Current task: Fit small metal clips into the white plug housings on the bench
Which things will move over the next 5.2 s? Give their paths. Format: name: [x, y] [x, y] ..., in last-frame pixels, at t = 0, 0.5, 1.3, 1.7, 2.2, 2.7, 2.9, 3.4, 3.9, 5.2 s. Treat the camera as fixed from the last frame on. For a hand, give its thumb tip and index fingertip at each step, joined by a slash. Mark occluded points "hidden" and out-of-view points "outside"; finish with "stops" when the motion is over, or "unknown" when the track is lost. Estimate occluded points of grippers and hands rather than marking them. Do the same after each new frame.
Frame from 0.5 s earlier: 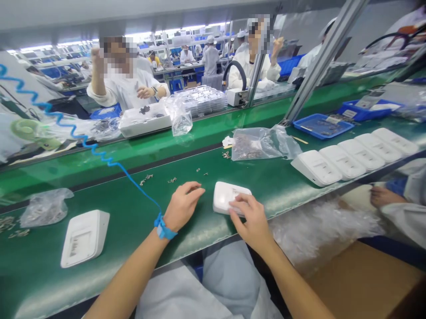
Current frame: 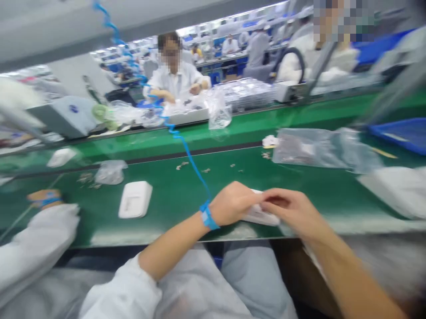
white plug housing: [260, 211] [259, 207] [254, 207] [251, 205] [237, 205] [231, 211] [231, 211] [232, 210] [232, 210] [224, 209]
left hand: [255, 202]/[269, 200] [253, 200]/[252, 196] [251, 191]/[251, 191] [250, 194]/[247, 188] [228, 193]/[229, 186] [219, 189]/[221, 191] [218, 195]/[218, 199] [220, 201]/[219, 199] [220, 201]/[218, 200] [201, 174]/[202, 172]
right hand: [259, 203]/[258, 202] [263, 201]/[264, 202] [257, 195]/[260, 193] [262, 196]/[260, 199] [249, 214]/[246, 216] [226, 200]/[228, 203] [222, 199]/[225, 202] [229, 200]/[225, 199] [230, 201]/[226, 203] [209, 172]/[208, 174]

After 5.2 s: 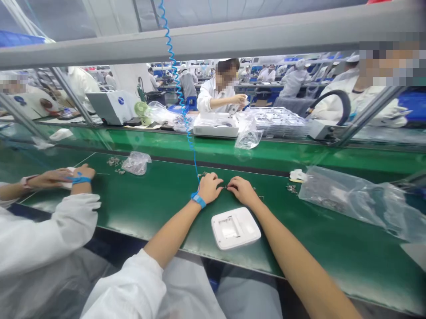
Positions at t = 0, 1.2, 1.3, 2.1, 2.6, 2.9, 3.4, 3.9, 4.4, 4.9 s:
left hand: [220, 186]/[221, 184] [243, 224]/[253, 212] [243, 225]/[251, 214] [208, 178]/[209, 179] [234, 191]/[234, 190] [232, 191]/[232, 191] [231, 188]/[232, 187] [232, 188]/[234, 188] [231, 190]/[232, 192] [224, 182]/[221, 180]
right hand: [228, 186]/[227, 188] [255, 186]/[254, 187] [254, 185]/[253, 186] [248, 186]/[247, 187] [238, 190]/[238, 190] [237, 191]/[238, 191] [240, 190]/[240, 189] [239, 190]/[237, 191] [238, 190]/[234, 195] [237, 190]/[234, 191]

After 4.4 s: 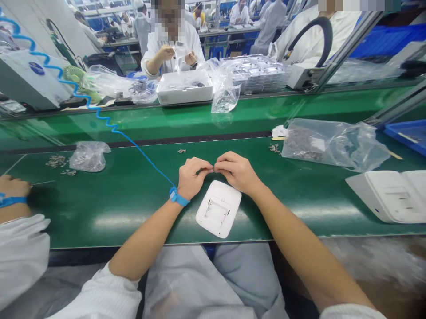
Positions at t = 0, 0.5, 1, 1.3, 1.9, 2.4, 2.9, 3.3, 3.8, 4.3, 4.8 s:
white plug housing: [218, 209] [218, 209] [218, 209] [221, 214] [234, 225] [234, 224] [234, 224] [236, 224] [218, 220] [122, 185] [122, 185]
white plug housing: [385, 196] [385, 196] [385, 196] [385, 196] [385, 196] [385, 196] [385, 196] [385, 196] [385, 196] [353, 191] [282, 189]
small metal clips: [213, 169] [215, 167] [215, 167] [249, 190] [241, 215] [239, 216] [241, 217] hidden hidden hidden hidden
left hand: [210, 168]/[212, 170] [202, 159]/[198, 158] [214, 168]/[213, 167] [228, 202]/[231, 192] [229, 212]/[224, 204] [229, 213]/[224, 206] [229, 212]/[224, 205] [230, 213]/[224, 205] [205, 204]/[204, 195] [189, 169]/[188, 163] [213, 166]/[213, 168]
right hand: [218, 166]/[214, 172] [217, 166]/[215, 167] [217, 169]/[216, 167] [255, 193]/[248, 190] [249, 222]/[241, 216] [248, 220]/[240, 219] [249, 223]/[242, 221] [251, 220]/[246, 214] [266, 214]/[263, 208] [322, 195]/[337, 184] [238, 159]/[234, 160]

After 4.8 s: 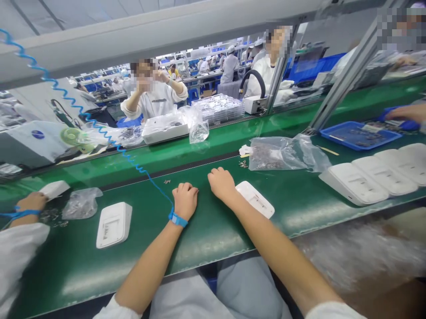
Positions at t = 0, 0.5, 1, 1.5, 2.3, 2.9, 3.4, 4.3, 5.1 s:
white plug housing: [254, 200] [253, 200] [242, 217] [242, 219] [239, 219] [203, 228] [202, 225] stops
left hand: [196, 191]/[197, 192] [250, 209]/[234, 189] [230, 200]/[235, 202] [228, 202]/[232, 205] [230, 209]/[234, 206] [191, 236]/[190, 237] [197, 188]/[199, 188] [196, 188]/[197, 188] [196, 189]/[195, 190]
right hand: [214, 181]/[212, 183] [248, 182]/[245, 185] [236, 205]/[237, 209] [234, 205]/[234, 206] [240, 208]/[236, 213] [200, 193]/[198, 194] [200, 187]/[198, 188] [195, 180]/[201, 192] [197, 191]/[194, 191]

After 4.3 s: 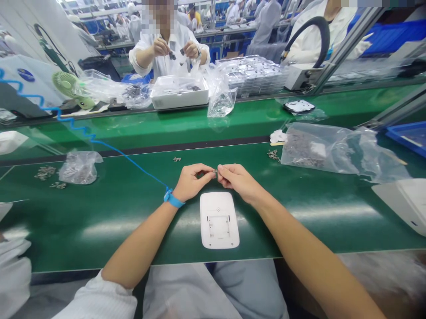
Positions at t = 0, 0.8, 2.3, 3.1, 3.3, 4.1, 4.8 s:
right hand: [216, 165]/[220, 181] [218, 179]/[213, 179] [215, 181]/[210, 180] [211, 168]/[213, 172] [220, 172]/[212, 176] [217, 170]/[220, 175] [214, 173]/[227, 183]

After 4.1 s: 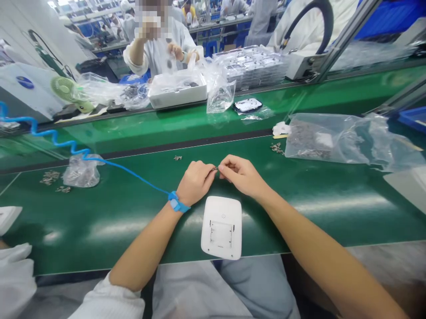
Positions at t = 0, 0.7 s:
right hand: [219, 167]/[222, 172] [216, 170]/[229, 180]

